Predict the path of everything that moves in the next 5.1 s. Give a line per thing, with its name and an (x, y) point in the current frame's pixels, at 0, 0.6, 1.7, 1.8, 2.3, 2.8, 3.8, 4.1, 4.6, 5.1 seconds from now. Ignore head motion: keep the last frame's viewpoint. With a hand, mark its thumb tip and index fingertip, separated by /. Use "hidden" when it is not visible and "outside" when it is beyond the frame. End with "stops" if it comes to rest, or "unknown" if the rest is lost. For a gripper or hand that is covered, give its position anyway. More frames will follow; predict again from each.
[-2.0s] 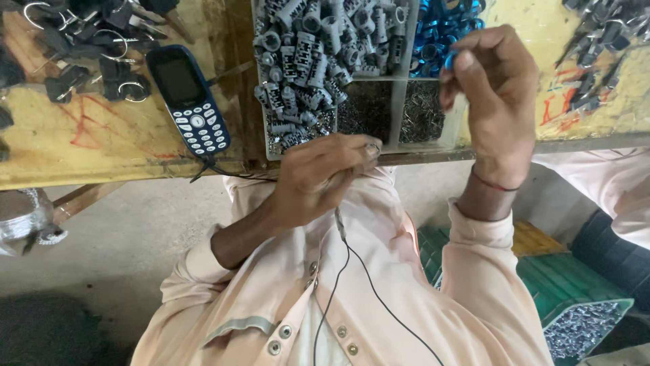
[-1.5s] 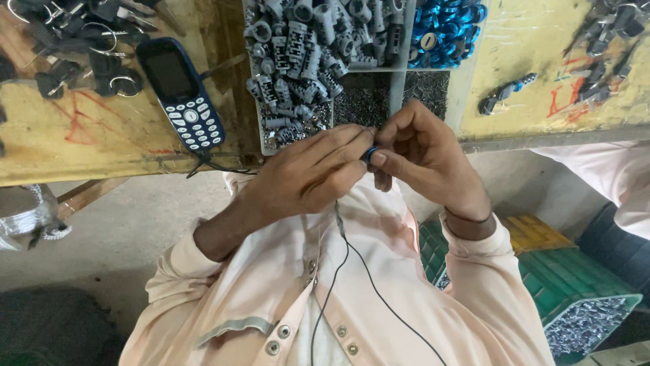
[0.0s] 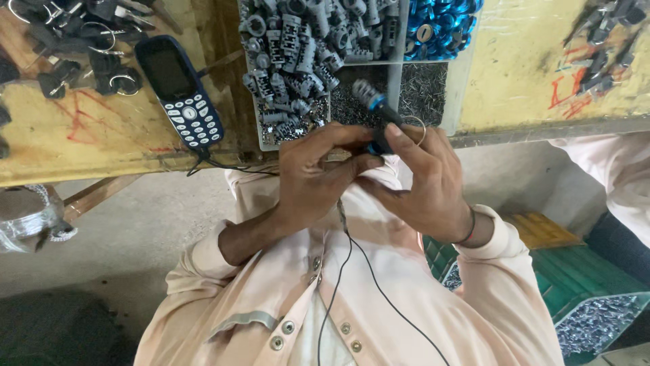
small metal lock shutter: hidden hidden (342, 133) (353, 124) (374, 126) (372, 131) (359, 135) (359, 138) (363, 142) (365, 144)
left hand: (375, 159)/(371, 133) (308, 139)/(303, 134) (336, 135)/(340, 121) (346, 130)/(351, 114) (362, 131)/(369, 110) (360, 138)/(359, 127) (354, 136)/(355, 130) (354, 138)/(354, 135) (357, 140)/(357, 136) (359, 145)/(360, 138)
right hand: (364, 179)/(388, 133) (364, 122)/(370, 106) (374, 106)/(377, 101) (379, 108)/(380, 105) (381, 124)/(375, 121) (378, 131)/(386, 113) (494, 338)/(472, 363) (506, 339)/(465, 359) (493, 336)/(473, 349) (484, 323)/(476, 323)

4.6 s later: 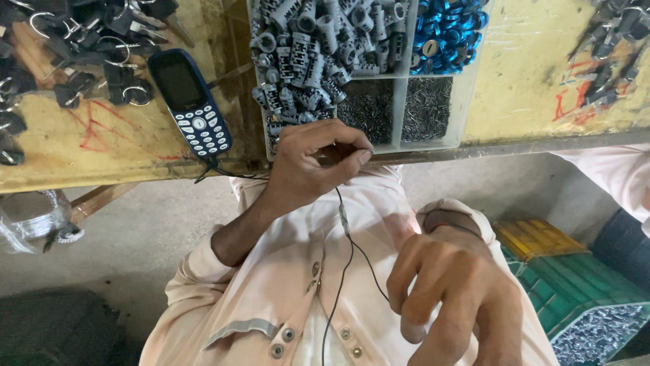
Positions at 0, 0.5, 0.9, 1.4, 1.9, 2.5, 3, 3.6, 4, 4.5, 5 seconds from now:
small metal lock shutter: (370, 154) (371, 156) (371, 157) (370, 156) (369, 156) (363, 152) (355, 152) (365, 148) (369, 153) (364, 159) (360, 164)
left hand: (363, 152)/(364, 148) (366, 157)/(366, 150) (365, 159)/(366, 151) (365, 157)/(365, 150) (363, 157)/(365, 151) (357, 152)/(358, 150) (351, 152)/(352, 151) (357, 148)/(363, 141) (358, 153)/(364, 146) (355, 165)/(359, 158) (354, 164)/(357, 162)
right hand: (498, 353)/(478, 365) (489, 341)/(480, 339) (513, 346)/(475, 358) outside/(466, 362) (442, 71)/(445, 57) (432, 123)/(441, 119) (436, 121)/(435, 116) (375, 154)/(385, 146) (377, 158)/(385, 150) (364, 163)/(376, 156) (393, 14)/outside

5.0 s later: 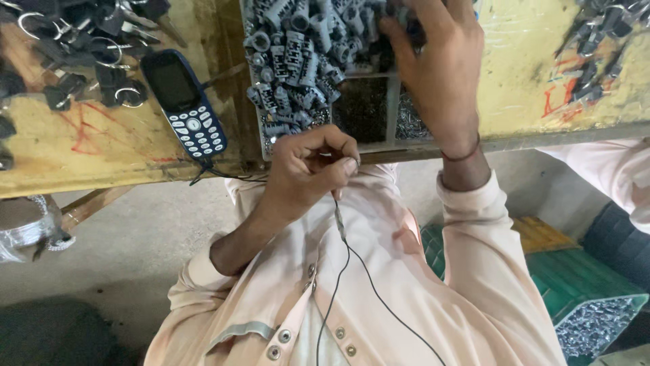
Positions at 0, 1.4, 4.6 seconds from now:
left hand: (350, 162)/(353, 161) (363, 163)/(362, 146) (365, 158)/(374, 139)
right hand: (385, 13)/outside (403, 118)/(395, 98) (637, 30)/(632, 36)

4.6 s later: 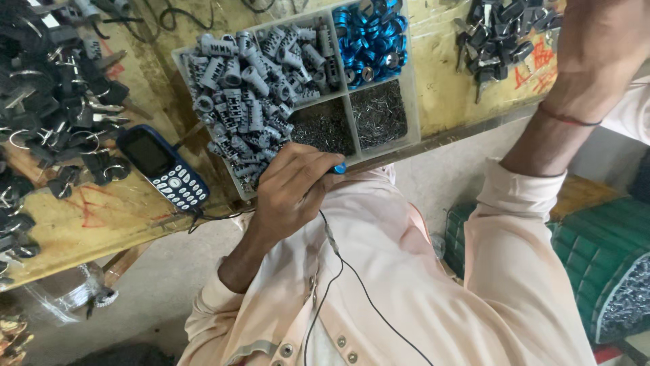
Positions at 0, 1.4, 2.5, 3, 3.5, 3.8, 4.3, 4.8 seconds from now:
grey lock cylinder: (332, 168) (333, 177) (338, 186) (334, 186) (322, 189) (321, 187) (326, 179) (328, 176)
blue metal cap: (340, 169) (342, 179) (348, 188) (343, 187) (330, 191) (330, 190) (334, 181) (337, 178)
left hand: (336, 174)/(336, 157) (340, 188)/(343, 167) (345, 196)/(348, 176) (339, 195)/(341, 178) (329, 197)/(330, 180) (329, 195)/(330, 177) (334, 188)/(335, 170) (338, 186)/(338, 167)
right hand: outside (492, 51)/(514, 35) (435, 99)/(433, 52) (473, 91)/(485, 53) (446, 87)/(448, 64) (442, 82)/(438, 69) (487, 62)/(486, 53) (460, 64)/(468, 42)

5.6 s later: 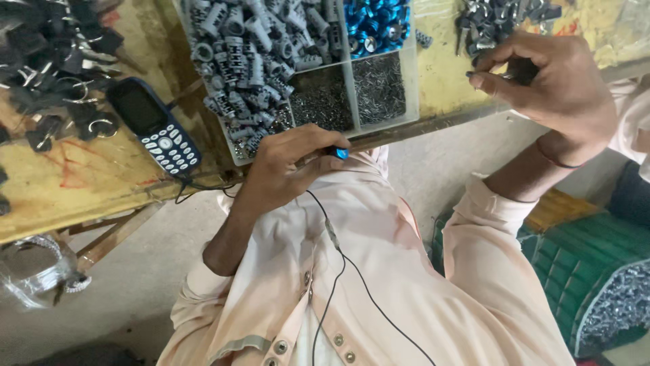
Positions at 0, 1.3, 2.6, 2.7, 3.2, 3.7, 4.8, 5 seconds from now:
grey lock cylinder: (332, 150) (331, 158) hidden hidden hidden (454, 58) stops
blue metal cap: (342, 154) (341, 155) (474, 80) (472, 79) (464, 77) (456, 75) stops
black-headed keys on a ring: hidden outside (471, 86) (470, 86) (465, 88) stops
grey lock cylinder: (422, 40) (422, 40) (422, 40) (422, 40) (385, 50) hidden hidden hidden
left hand: (341, 163)/(343, 143) (336, 164)/(341, 146) (355, 169)/(346, 110) (336, 148)/(337, 104) (348, 150)/(353, 132) (275, 163)/(276, 148) (283, 162)/(282, 147) (298, 160)/(297, 150)
right hand: (484, 79)/(487, 70) outside (459, 100)/(474, 69) (461, 85)/(476, 52) (390, 57)/(400, 26) (332, 128)/(340, 118) (328, 126)/(325, 108) (319, 146)/(320, 124)

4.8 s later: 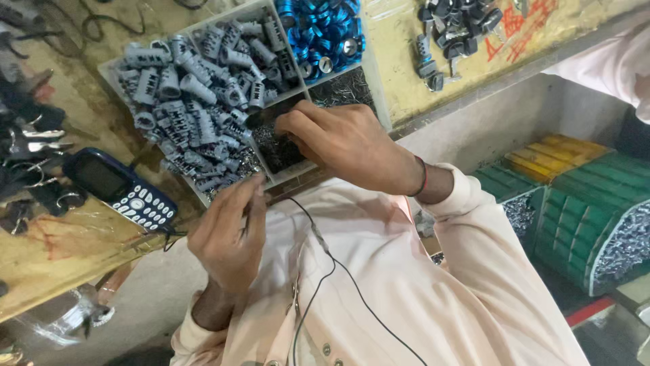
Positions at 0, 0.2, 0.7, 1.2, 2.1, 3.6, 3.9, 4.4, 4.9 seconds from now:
grey lock cylinder: hidden hidden hidden hidden hidden hidden (307, 95) (323, 159) (309, 171)
small metal lock shutter: hidden (282, 178) (292, 189) (288, 195) (299, 190) hidden (309, 172) (309, 167) (303, 173)
left hand: (260, 190)/(255, 177) (274, 187)/(270, 177) (280, 193)/(284, 183) (276, 192)/(280, 184) (292, 201)/(287, 188) (296, 172)/(294, 162) (303, 179)/(308, 173) (304, 172)/(306, 169) (307, 182)/(302, 184)
right hand: (299, 144)/(291, 129) (292, 169)/(288, 149) (303, 191)/(299, 158) (301, 194)/(299, 160) (308, 194)/(301, 167) (315, 162)/(313, 161) (311, 96)/(299, 83) (331, 160)/(318, 146) (327, 162)/(303, 164)

